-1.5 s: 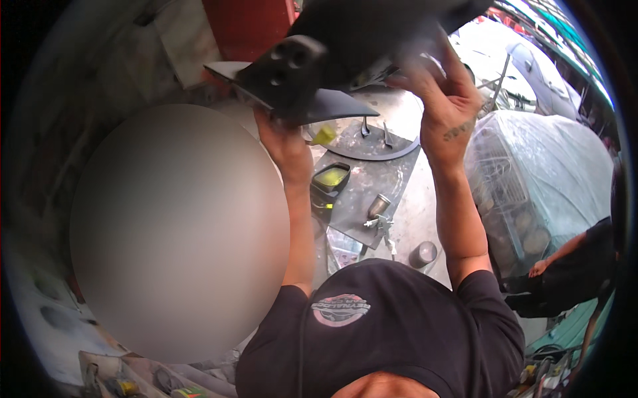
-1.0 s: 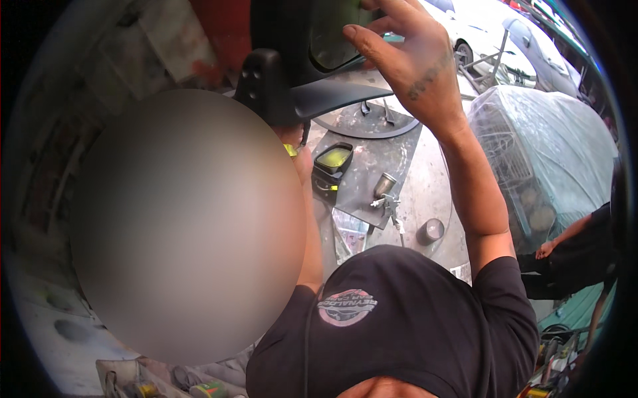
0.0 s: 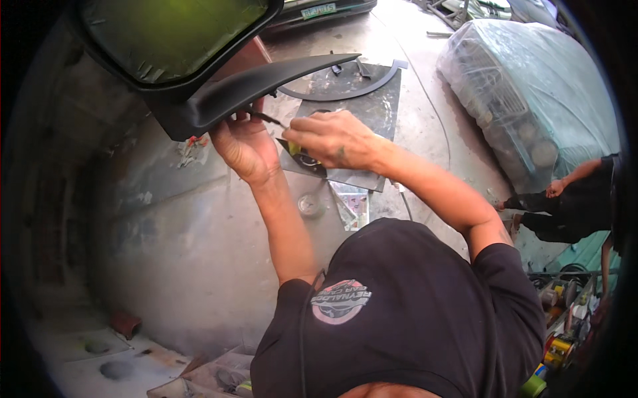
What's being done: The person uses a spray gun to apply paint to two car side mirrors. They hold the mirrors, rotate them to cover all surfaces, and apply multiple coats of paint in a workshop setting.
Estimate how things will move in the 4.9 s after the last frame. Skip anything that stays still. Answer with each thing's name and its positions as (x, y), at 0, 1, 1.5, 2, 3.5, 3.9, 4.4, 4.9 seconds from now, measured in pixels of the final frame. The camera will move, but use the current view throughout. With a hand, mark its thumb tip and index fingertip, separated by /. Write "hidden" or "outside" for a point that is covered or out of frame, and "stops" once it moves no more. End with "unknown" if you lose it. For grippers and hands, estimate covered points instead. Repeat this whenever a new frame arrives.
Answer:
black side mirror with yellow masking tape: (189, 55) (232, 53) (242, 62) (254, 79) (239, 108) (244, 86) (244, 87) (251, 86)
metal spray gun with paint cup: (379, 157) (379, 157) (379, 157) (379, 157) (426, 125) (441, 112) (362, 118) (364, 109)
left hand: (218, 119)/(216, 93) (242, 111)/(243, 89) (245, 104)/(261, 84) (270, 103)/(280, 91) (269, 125)/(279, 115) (262, 104)/(271, 92) (255, 110)/(260, 94) (255, 117)/(261, 98)
right hand: (310, 147)/(291, 135) (300, 119)/(289, 110) (302, 135)/(308, 121) (312, 138)/(314, 115) (423, 155)/(419, 151) (435, 150)/(425, 148) (374, 164)/(358, 147) (377, 147)/(365, 135)

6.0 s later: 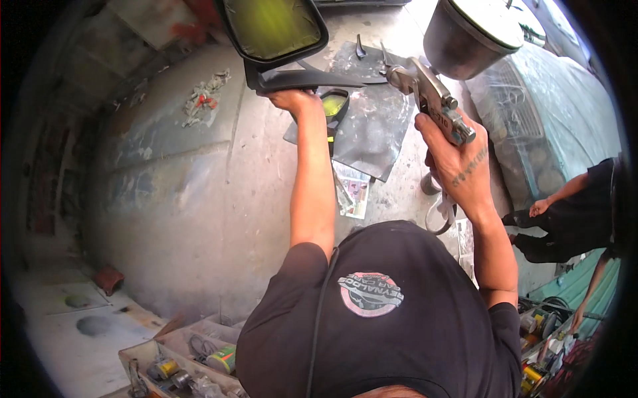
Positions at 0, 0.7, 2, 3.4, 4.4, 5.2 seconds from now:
black side mirror with yellow masking tape: (274, 42) (275, 36) (288, 46) (279, 38) (294, 47) (269, 44)
metal spray gun with paint cup: (439, 85) (411, 83) (390, 26) (351, 42) outside (417, 79)
left hand: (256, 86)/(266, 66) (253, 91)/(264, 69) (264, 99)/(274, 82) (259, 98)/(272, 80) (260, 104)/(272, 86) (271, 74)/(278, 60)
right hand: (418, 130)/(421, 118) (403, 147)/(400, 129) (399, 96)/(400, 69) (338, 97)/(347, 82) (375, 67)/(365, 31) (415, 139)/(409, 120)

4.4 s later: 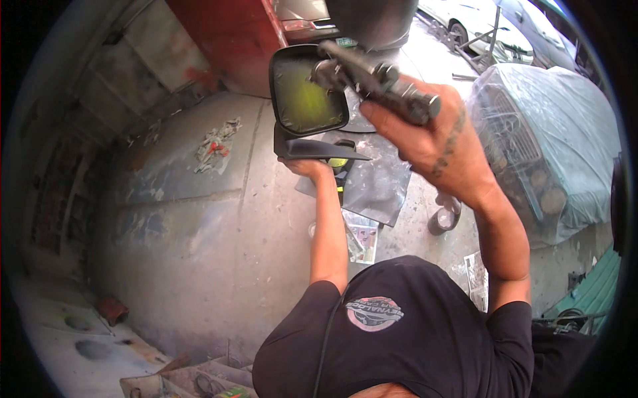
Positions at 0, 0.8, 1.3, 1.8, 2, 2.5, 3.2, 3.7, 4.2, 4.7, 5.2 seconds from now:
black side mirror with yellow masking tape: (306, 102) (283, 99) (287, 102) (301, 102) (310, 101) (292, 110) (281, 135) (287, 140) (293, 134) (295, 134) (305, 133)
metal spray gun with paint cup: (367, 72) (413, 140) (402, 136) (387, 147) (393, 144) (442, 133) (437, 139) (438, 135) (445, 159) (442, 172) (417, 198)
left hand: (277, 158)/(287, 140) (286, 129)/(292, 115) (308, 123)/(313, 122) (323, 127)/(325, 124) (332, 130)/(333, 123) (316, 128)/(322, 133) (310, 154)/(319, 149) (316, 152)/(325, 150) (323, 151)/(331, 150) (322, 153)/(331, 153) (322, 155)/(324, 155)
right hand: (383, 131)/(373, 99) (418, 187)/(412, 171) (404, 163)/(408, 162) (394, 179)/(394, 169) (398, 180)/(400, 177) (437, 162)/(441, 169) (437, 162)/(443, 170) (441, 160)/(442, 172) (445, 182)/(449, 189) (443, 199)/(445, 201) (423, 236)/(423, 224)

